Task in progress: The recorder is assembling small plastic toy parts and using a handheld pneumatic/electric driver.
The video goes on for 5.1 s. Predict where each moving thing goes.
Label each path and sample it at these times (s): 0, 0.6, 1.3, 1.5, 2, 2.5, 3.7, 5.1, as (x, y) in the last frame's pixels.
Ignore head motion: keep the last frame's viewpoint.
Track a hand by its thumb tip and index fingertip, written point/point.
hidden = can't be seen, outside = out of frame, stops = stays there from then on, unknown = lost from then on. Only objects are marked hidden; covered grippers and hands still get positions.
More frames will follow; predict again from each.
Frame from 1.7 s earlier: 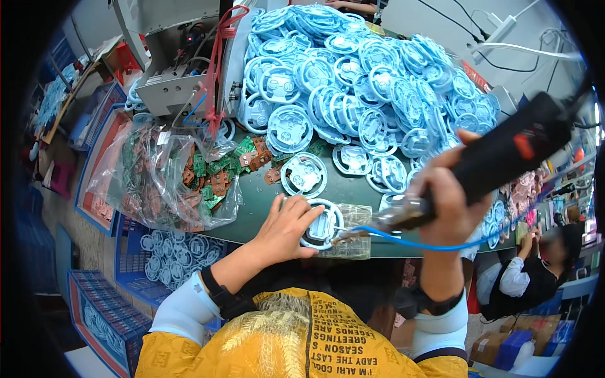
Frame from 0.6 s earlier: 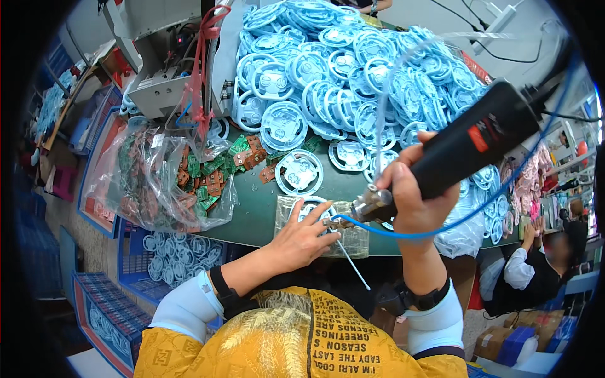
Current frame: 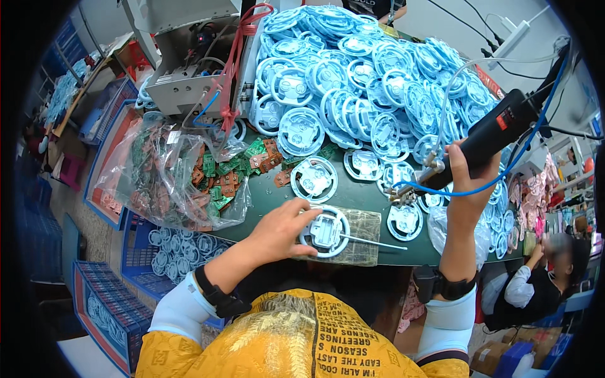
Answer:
black power screwdriver: (477, 146) (485, 125) stops
blue toy steering wheel with stick: (324, 232) (287, 228) (168, 254) hidden hidden hidden hidden hidden
light blue toy wheel cover: (405, 221) (404, 219) (360, 217) (357, 216) (370, 212) stops
blue plastic crate of toy wheels: (175, 255) (175, 255) (175, 255) (175, 255) (160, 254) (159, 256) (175, 256) (175, 256)
left hand: (311, 250)/(319, 210) (279, 243)/(279, 209) (177, 264)/(171, 245) (191, 254)/(187, 239) (232, 297)/(229, 289) (230, 309)/(226, 303) (253, 270)/(257, 260) (292, 219)/(287, 206)
right hand: (456, 149)/(479, 129) (409, 244)/(417, 221) (355, 246)/(353, 234) (337, 245)/(333, 235) (310, 351)/(273, 350) (205, 339)/(170, 330) (324, 120)/(329, 81) (361, 247)/(361, 227)

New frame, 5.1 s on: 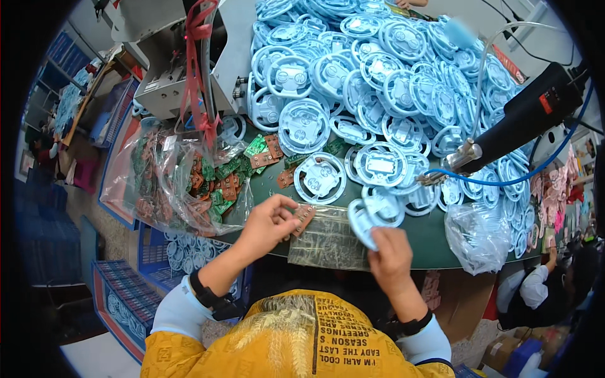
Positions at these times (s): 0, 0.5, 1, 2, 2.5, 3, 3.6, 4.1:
light blue toy wheel base: (363, 225) (353, 229) (344, 231) (332, 233) stops
small brown circuit board: (302, 219) (300, 221) (302, 243) (313, 232) (327, 234) stops
left hand: (298, 222)/(294, 208) (298, 229)/(297, 221) (297, 242)/(303, 237) (308, 238)/(314, 231) (323, 236)/(331, 232) (322, 238)/(328, 232) (313, 248)/(324, 231) (311, 248)/(325, 230)
right hand: (373, 251)/(372, 232) (363, 256)/(358, 241) (358, 254)/(350, 242) (355, 253)/(353, 241) (354, 253)/(352, 241) (353, 253)/(351, 242) (458, 246)/(462, 240) (485, 231)/(487, 225)

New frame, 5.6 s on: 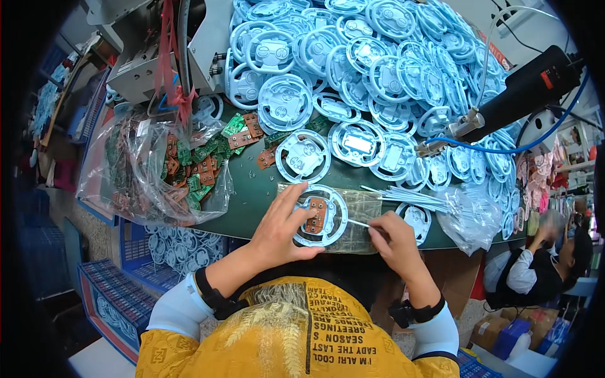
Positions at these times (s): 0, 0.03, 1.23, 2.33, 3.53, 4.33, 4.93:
black power screwdriver: (515, 102) (515, 102) (512, 98) (422, 198) (410, 89) (360, 77) (344, 68)
right hand: (373, 231)/(374, 224) (371, 231)/(372, 224) (483, 133)/(492, 103) (451, 157)/(473, 85) (431, 96)/(452, 48) (428, 90)/(443, 49) (428, 95)/(443, 51)

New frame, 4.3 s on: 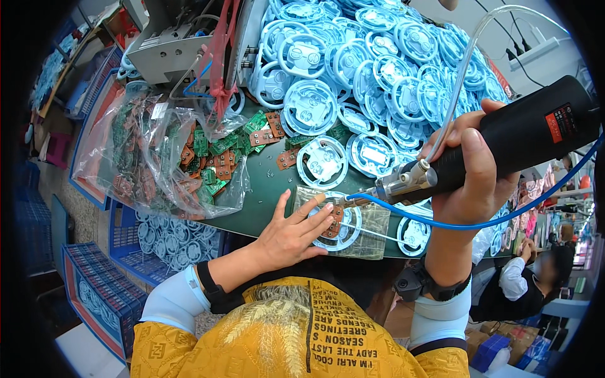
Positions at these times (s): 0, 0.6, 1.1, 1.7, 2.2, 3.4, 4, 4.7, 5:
black power screwdriver: (493, 149) (494, 148) (524, 182) (506, 199) (503, 196) (503, 187) (526, 172) (522, 140) (522, 140)
light blue toy wheel cover: (415, 234) (415, 234) (415, 234) (415, 234) (415, 234) (415, 234) (415, 234) (410, 237) (429, 231)
small brown circuit board: (333, 221) (333, 221) (338, 214) (338, 210) (338, 210) (337, 209) (338, 212) (322, 222) (323, 224)
left hand: (320, 254)/(332, 219) (320, 255)/(332, 220) (331, 245)/(336, 213) (327, 244)/(334, 219) (326, 243)/(335, 219) (328, 244)/(333, 217) (323, 242)/(333, 217) (302, 251)/(314, 232) (304, 224)/(307, 200)
right hand: (470, 131)/(482, 96) (469, 133)/(481, 97) (511, 165)/(524, 114) (476, 196)/(499, 145) (474, 196)/(498, 148) (474, 188)/(495, 144) (529, 157)/(540, 132) (407, 262)/(414, 247) (444, 240)/(446, 230)

